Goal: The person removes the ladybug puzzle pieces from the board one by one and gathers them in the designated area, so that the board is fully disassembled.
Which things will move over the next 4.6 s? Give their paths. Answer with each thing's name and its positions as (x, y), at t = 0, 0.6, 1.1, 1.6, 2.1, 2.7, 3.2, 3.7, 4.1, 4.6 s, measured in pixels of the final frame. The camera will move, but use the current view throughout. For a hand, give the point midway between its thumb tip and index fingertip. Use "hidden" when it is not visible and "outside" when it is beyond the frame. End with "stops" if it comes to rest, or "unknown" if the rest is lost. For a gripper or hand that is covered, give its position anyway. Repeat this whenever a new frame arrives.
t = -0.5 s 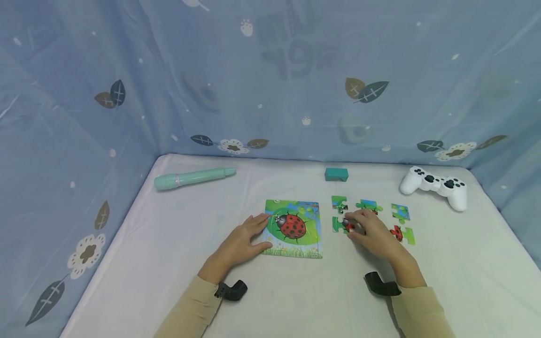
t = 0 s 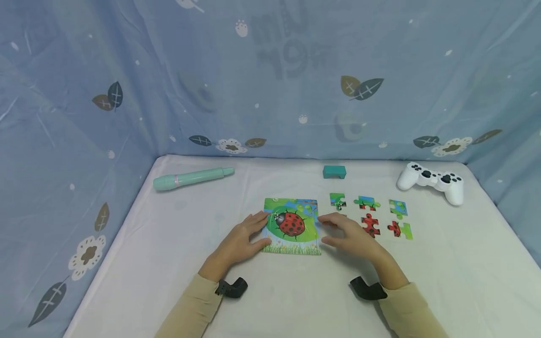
green and white corner puzzle piece: (310, 243) (310, 242) (308, 241) (308, 238) (343, 225) (407, 246) (407, 251) stops
left hand: (270, 230) (296, 245) stops
right hand: (322, 230) (310, 239) (309, 239) (310, 238) (345, 226) (409, 246) (409, 252) (410, 246) (364, 243) (305, 241)

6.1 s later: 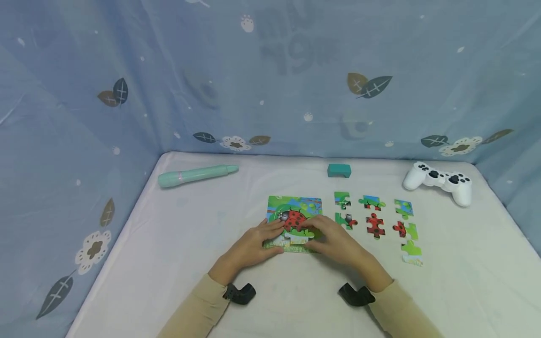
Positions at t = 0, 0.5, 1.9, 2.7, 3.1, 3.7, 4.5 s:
grass edge puzzle piece with ladybug legs: (298, 238) (345, 240) (379, 251) stops
left hand: (285, 240) (286, 240) (286, 240) (284, 239) (275, 234) (276, 234) unknown
right hand: (304, 238) (351, 241) (384, 252) (330, 241) (295, 237) (281, 236) (280, 236)

